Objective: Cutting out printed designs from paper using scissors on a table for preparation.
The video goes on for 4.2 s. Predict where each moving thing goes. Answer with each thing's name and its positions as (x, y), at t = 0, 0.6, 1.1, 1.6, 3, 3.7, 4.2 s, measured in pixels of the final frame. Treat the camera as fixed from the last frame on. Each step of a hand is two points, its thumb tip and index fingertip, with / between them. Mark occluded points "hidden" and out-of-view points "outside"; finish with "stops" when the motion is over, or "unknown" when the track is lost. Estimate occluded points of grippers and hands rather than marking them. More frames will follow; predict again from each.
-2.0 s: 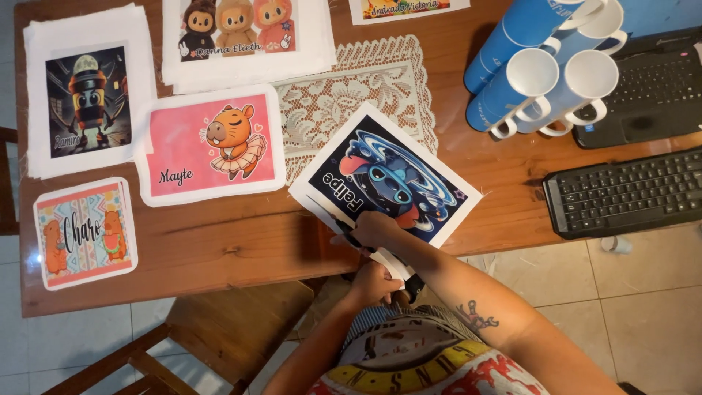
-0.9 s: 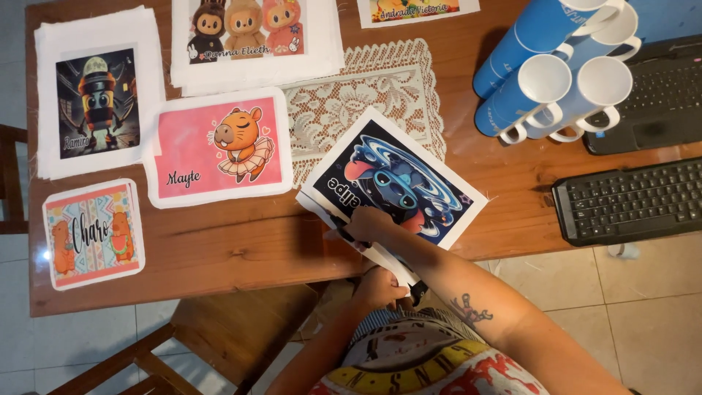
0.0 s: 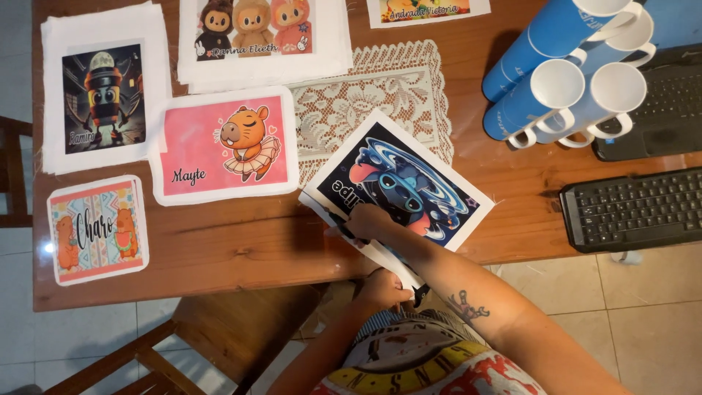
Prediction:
black-handled scissors: (341, 224) (335, 223) (334, 226) (411, 262) (582, 320) (611, 352) (592, 353)
dark blue Stitch print sheet reading Felipe: (397, 189) (395, 191) (398, 193) (398, 193) (471, 252) (566, 394) outside
long white trimmed strip: (382, 257) (376, 255) (370, 254) (383, 271) hidden hidden hidden
left hand: (411, 299)/(401, 303) (410, 300)/(401, 305) (412, 309)/(400, 309) (424, 317)/(445, 301) (472, 231)/(462, 236) (577, 364)/(562, 373) (594, 384)/(602, 380)
right hand: (344, 229)/(351, 246) (334, 227)/(342, 240) (338, 231)/(341, 239) (416, 295)/(412, 295) (561, 330)/(568, 328) outside/(621, 366) outside/(633, 374)

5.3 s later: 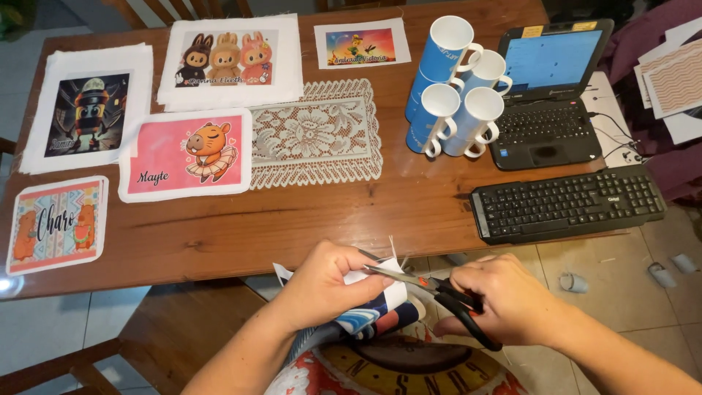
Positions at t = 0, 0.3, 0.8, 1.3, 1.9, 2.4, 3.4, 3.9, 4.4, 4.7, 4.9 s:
black-handled scissors: (439, 291) (438, 297) (439, 299) (438, 295) (422, 271) (583, 217) (444, 268) (426, 271) (429, 272) (434, 276) (436, 277)
dark blue Stitch print sheet reading Felipe: (367, 309) (370, 313) (373, 321) (375, 321) (379, 310) (430, 260) (353, 263) (368, 291) (368, 292) (375, 288) (375, 290)
left hand: (388, 281)/(396, 286) (391, 295)/(400, 289) (394, 303)/(390, 300) (395, 302)/(381, 304) (404, 287)/(401, 266) (333, 273)/(334, 272) (381, 260)/(384, 256) (397, 284)/(403, 267) (400, 281)/(395, 278) (394, 278)/(399, 271) (389, 276)/(392, 273)
right hand: (434, 335)/(478, 304) (443, 343)/(481, 307) (445, 346)/(480, 308) (444, 326)/(478, 304) (407, 308)/(418, 295) (527, 247)/(531, 250) (434, 313)/(464, 283) (420, 309)/(452, 273) (426, 304)/(464, 284) (432, 312)/(472, 289) (435, 315)/(475, 291)

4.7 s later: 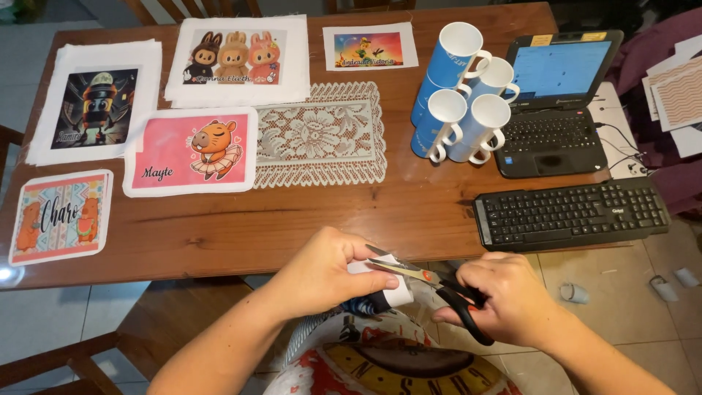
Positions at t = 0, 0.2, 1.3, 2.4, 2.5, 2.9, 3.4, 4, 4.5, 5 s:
black-handled scissors: (437, 283) (438, 284) (443, 289) (434, 282) (432, 278) (514, 238) (511, 254) (435, 286) (437, 287) (443, 291)
dark blue Stitch print sheet reading Felipe: (378, 294) (378, 295) (377, 306) (390, 317) (392, 316) (402, 287) (381, 256) (365, 309) (373, 307) (372, 316)
left hand: (398, 284)/(403, 277) (393, 282)/(396, 278) (395, 288)/(394, 286) (413, 305)/(409, 300) (416, 300)/(412, 283) (364, 272)/(374, 265) (342, 231)/(348, 222) (390, 278)/(399, 277) stops
right hand: (433, 319)/(474, 297) (437, 323)/(478, 300) (444, 330)/(489, 306) (426, 325)/(446, 311) (413, 313)/(429, 309) (472, 276)/(482, 279) (489, 277)/(496, 283) (429, 331)/(471, 302) (433, 331)/(471, 302) (444, 333)/(489, 310)

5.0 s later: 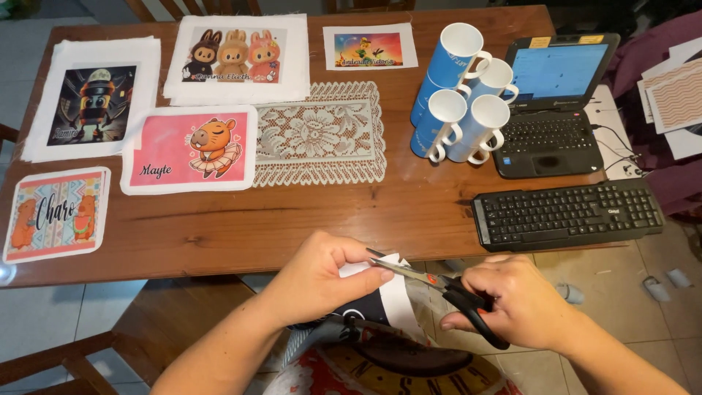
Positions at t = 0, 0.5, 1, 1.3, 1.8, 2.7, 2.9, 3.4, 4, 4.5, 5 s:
black-handled scissors: (441, 285) (439, 288) (442, 292) (443, 292) (440, 293) (442, 294) (442, 291) (443, 285) (565, 232) (494, 262) (431, 280)
dark blue Stitch print sheet reading Felipe: (371, 308) (374, 312) (376, 321) (379, 320) (381, 324) (378, 321) (378, 321) (384, 320) (420, 277) (362, 258) (361, 310)
left hand: (391, 275)/(400, 274) (392, 286)/(392, 288) (401, 300)/(370, 303) (402, 300)/(368, 305) (406, 300)/(375, 305) (395, 300)/(384, 297) (396, 295)/(382, 299) (399, 298)/(398, 289) (329, 281)/(320, 276) (336, 231)/(343, 231) (392, 275)/(402, 285)
right hand: (442, 326)/(486, 304) (443, 329)/(489, 305) (446, 331)/(491, 305) (450, 326)/(499, 304) (446, 329)/(489, 303) (447, 334)/(493, 305) (450, 323)/(497, 304) (443, 323)/(493, 298) (507, 264)/(515, 254) (480, 296)/(491, 265) (424, 327)/(451, 289)

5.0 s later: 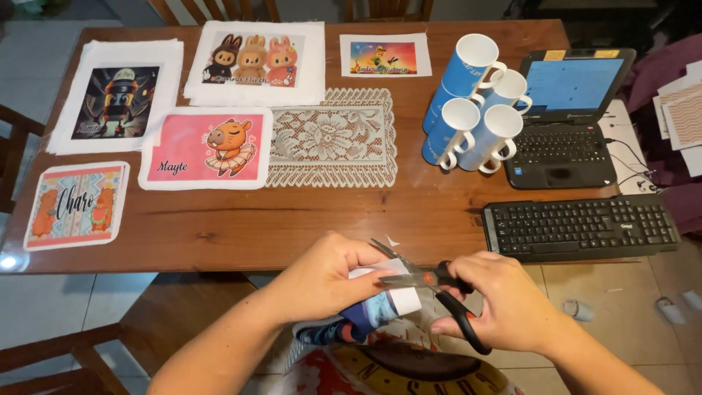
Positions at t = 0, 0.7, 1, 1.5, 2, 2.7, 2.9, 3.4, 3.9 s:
black-handled scissors: (437, 285) (438, 289) (441, 292) (444, 294) (445, 295) (443, 297) (442, 291) (464, 277) (404, 268)
dark blue Stitch print sheet reading Felipe: (367, 309) (363, 314) (364, 316) (372, 316) (376, 319) (378, 323) (379, 320) (366, 308) (323, 256)
left hand: (399, 276)/(408, 287) (396, 286)/(402, 297) (390, 290)/(380, 303) (397, 292)/(406, 287) (405, 299)/(399, 296) (409, 304)/(387, 308) (405, 295)/(392, 300) (386, 287)/(388, 289) (266, 208)/(270, 203)
right hand: (429, 332)/(456, 295) (435, 330)/(478, 306) (444, 330)/(487, 308) (444, 337)/(494, 309) (447, 338)/(493, 310) (446, 331)/(492, 309) (447, 320)/(491, 304) (452, 315)/(443, 288) (383, 294)/(391, 278)

